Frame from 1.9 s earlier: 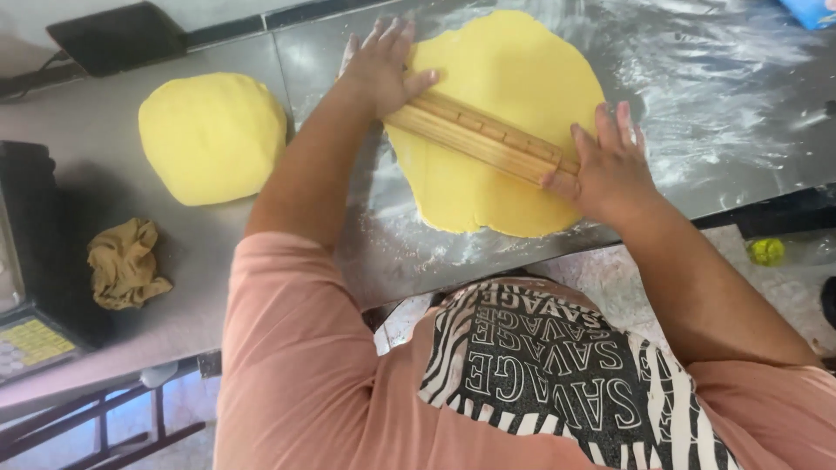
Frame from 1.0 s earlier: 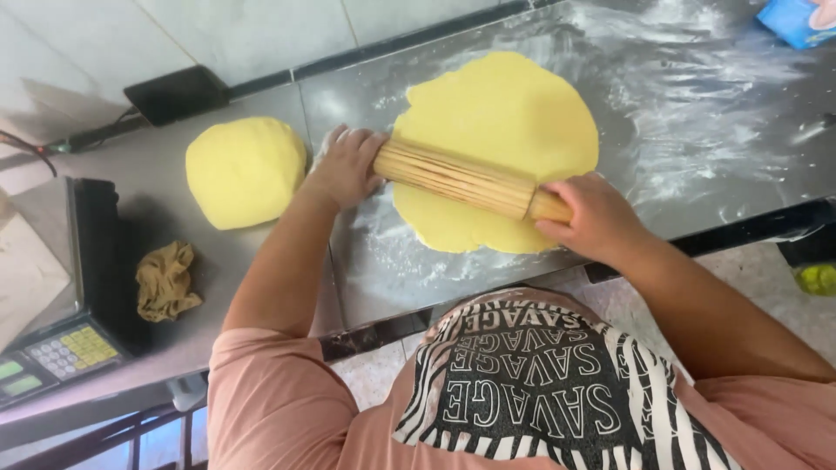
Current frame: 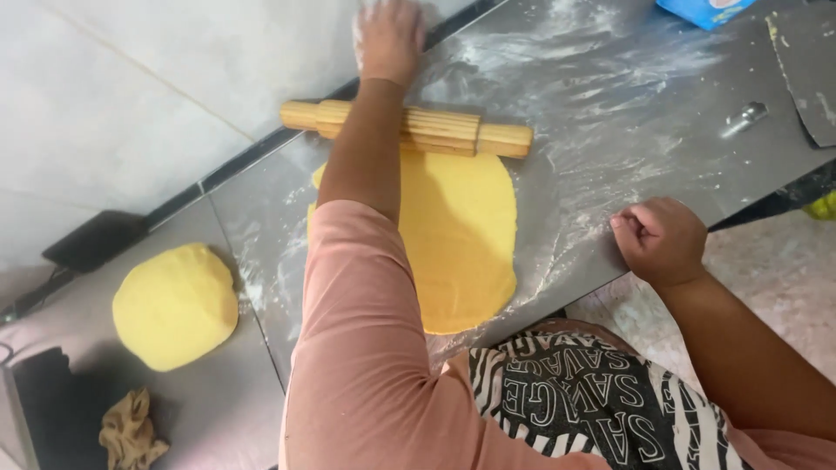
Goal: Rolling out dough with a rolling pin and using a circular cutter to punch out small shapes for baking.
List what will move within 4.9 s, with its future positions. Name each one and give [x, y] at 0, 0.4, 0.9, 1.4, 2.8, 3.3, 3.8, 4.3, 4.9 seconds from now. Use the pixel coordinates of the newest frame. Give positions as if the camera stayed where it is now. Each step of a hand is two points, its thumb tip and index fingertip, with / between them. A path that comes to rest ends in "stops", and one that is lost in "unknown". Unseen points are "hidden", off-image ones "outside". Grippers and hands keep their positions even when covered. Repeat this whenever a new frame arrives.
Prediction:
wooden rolling pin: [408, 128] [388, 191] [370, 315] [448, 269] [439, 73] [393, 34] stops
left hand: [417, 30]/[417, 14] [408, 181]/[379, 123] [335, 367]/[342, 325] [424, 328]/[430, 286] [536, 221]/[486, 169] [502, 179]/[457, 136] [393, 142]/[354, 125] [421, 222]/[374, 190] [448, 283]/[395, 252]
right hand: [623, 216]/[628, 234] [624, 213]/[629, 231] [625, 227]/[635, 239] [635, 217]/[643, 234] [553, 136]/[557, 74] [633, 228]/[635, 173] [632, 221]/[636, 177] [636, 220]/[642, 176] [760, 138]/[777, 110]

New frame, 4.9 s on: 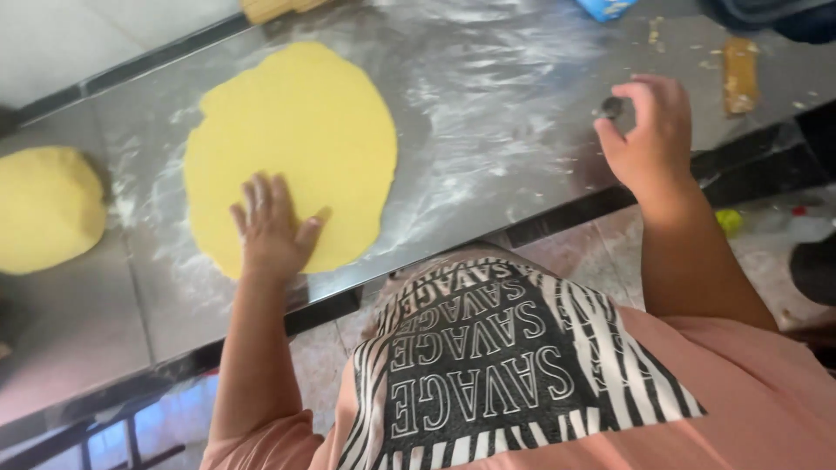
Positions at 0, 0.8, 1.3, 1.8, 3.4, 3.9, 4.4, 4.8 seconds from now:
small round metal cutter: [611, 108] [773, 72] [784, 54] outside hidden hidden hidden hidden
metal dough scraper with wooden handle: [699, 78] [689, 92] [705, 85] [783, 12] hidden hidden hidden hidden
crumpled brown cloth: outside outside outside outside outside outside outside [190, 159]
left hand: [316, 215]/[271, 177] [276, 270]/[248, 258] [280, 276]/[252, 268] [285, 276]/[256, 267] outside outside outside outside
right hand: [602, 123]/[615, 97] [728, 72]/[792, 67] [745, 72]/[786, 53] outside unknown

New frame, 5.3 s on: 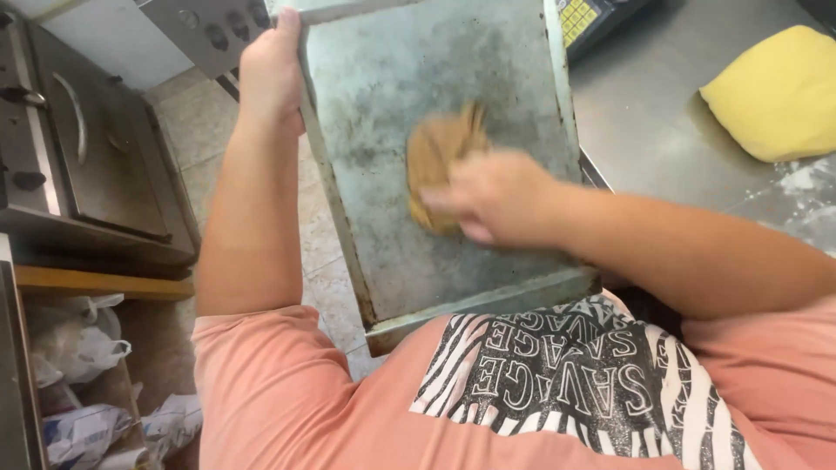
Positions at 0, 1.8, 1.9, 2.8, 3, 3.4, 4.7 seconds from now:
metal baking tray: [438, 157] hidden [383, 155] [738, 135] [731, 149] [768, 133] outside
crumpled brown cloth: [444, 163] [617, 115] [268, 108] stops
right hand: [471, 209]/[438, 191] [601, 213]/[604, 178] [584, 248]/[575, 224] [773, 261]/[771, 249] [741, 243]/[740, 229] [733, 242]/[733, 230] [628, 211]/[666, 178]

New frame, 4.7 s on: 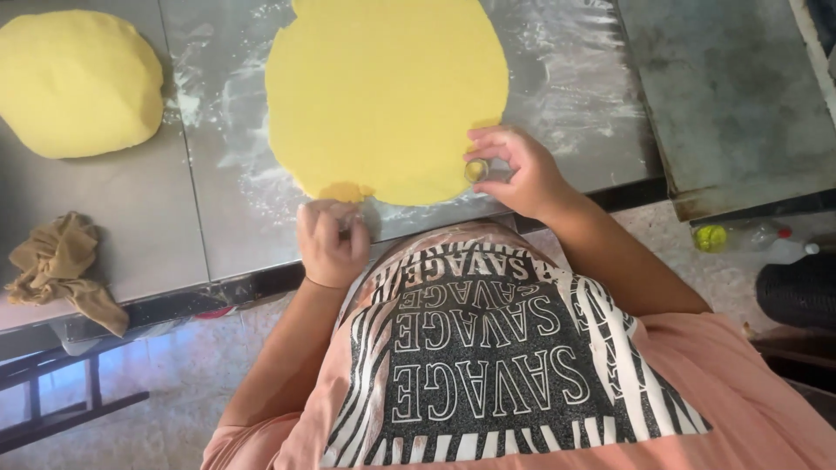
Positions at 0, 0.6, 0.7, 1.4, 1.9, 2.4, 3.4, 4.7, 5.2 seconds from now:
small round metal cutter: [477, 170] [474, 167] [472, 166] [474, 172] [473, 172] [507, 150] [705, 179] [450, 183] [447, 181]
small yellow dough disc: hidden hidden hidden hidden hidden [505, 156] [690, 187] [687, 175] [687, 175]
left hand: [352, 215]/[353, 213] [365, 215]/[370, 218] [365, 215]/[370, 217] [366, 215]/[371, 216] [370, 214]/[373, 216] [367, 217]/[370, 219] [367, 217]/[378, 221] [365, 220]/[367, 221] [364, 217]/[368, 222]
right hand: [471, 193]/[480, 149] [463, 185]/[466, 147] [465, 189]/[467, 143] [483, 183]/[467, 165] [482, 185]/[468, 169] [517, 163]/[517, 133] [708, 182]/[713, 186] [460, 193]/[446, 161] [455, 190]/[441, 159]

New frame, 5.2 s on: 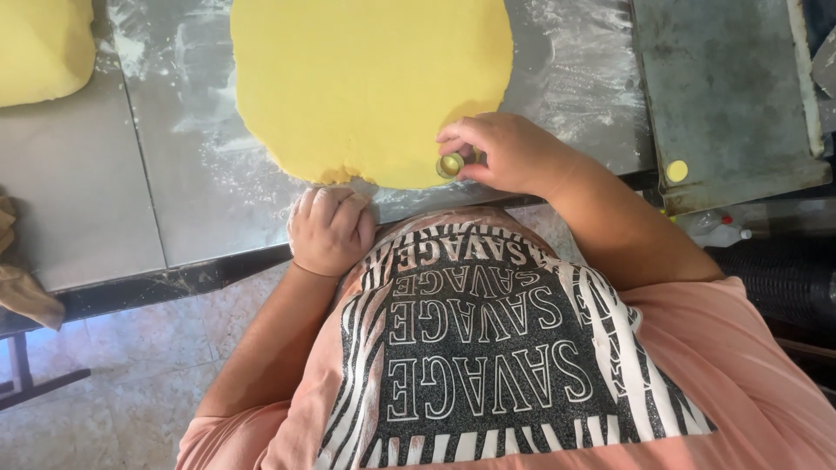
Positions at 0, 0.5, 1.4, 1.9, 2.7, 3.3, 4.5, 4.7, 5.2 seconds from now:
small round metal cutter: [451, 164] [449, 164] [698, 124] [693, 137] [586, 97] [432, 169] [538, 111] [672, 70] [689, 107]
small yellow dough disc: hidden hidden [689, 127] [681, 143] stops
small yellow dough disc: hidden hidden hidden hidden hidden hidden [534, 113] [666, 74] [680, 112]
right hand: [459, 175]/[446, 141] [461, 177]/[451, 154] [698, 130]/[704, 128] [694, 139]/[697, 141] [585, 117]/[600, 84] [442, 177]/[433, 151] [550, 120]/[551, 94] [672, 80]/[683, 73] [691, 111]/[693, 114]

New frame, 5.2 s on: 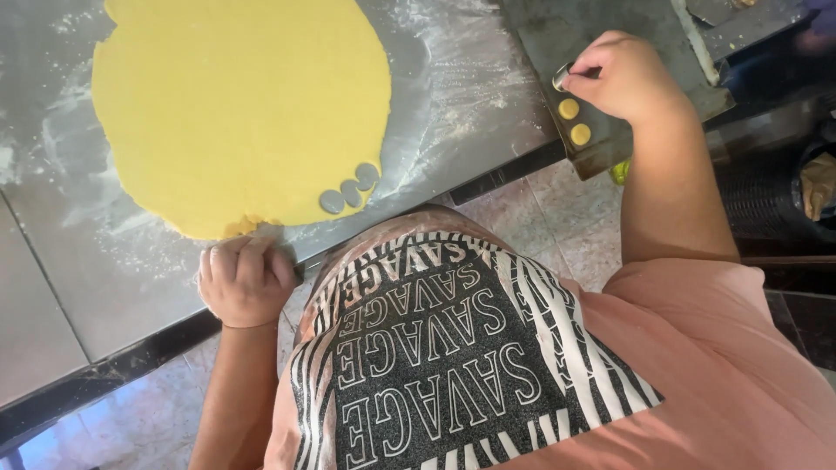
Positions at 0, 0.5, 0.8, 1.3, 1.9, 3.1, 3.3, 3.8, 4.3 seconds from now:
small round metal cutter: [563, 77] [566, 69] [482, 67] [301, 207] [306, 204] [551, 53] [549, 57] [551, 52] [542, 27]
right hand: [566, 81]/[570, 83] [571, 71]/[575, 69] [479, 88]/[489, 59] [319, 211]/[293, 191] [321, 212]/[303, 202] [553, 55]/[558, 55] [553, 55]/[557, 64] [556, 46]/[557, 63] [542, 26]/[550, 27]

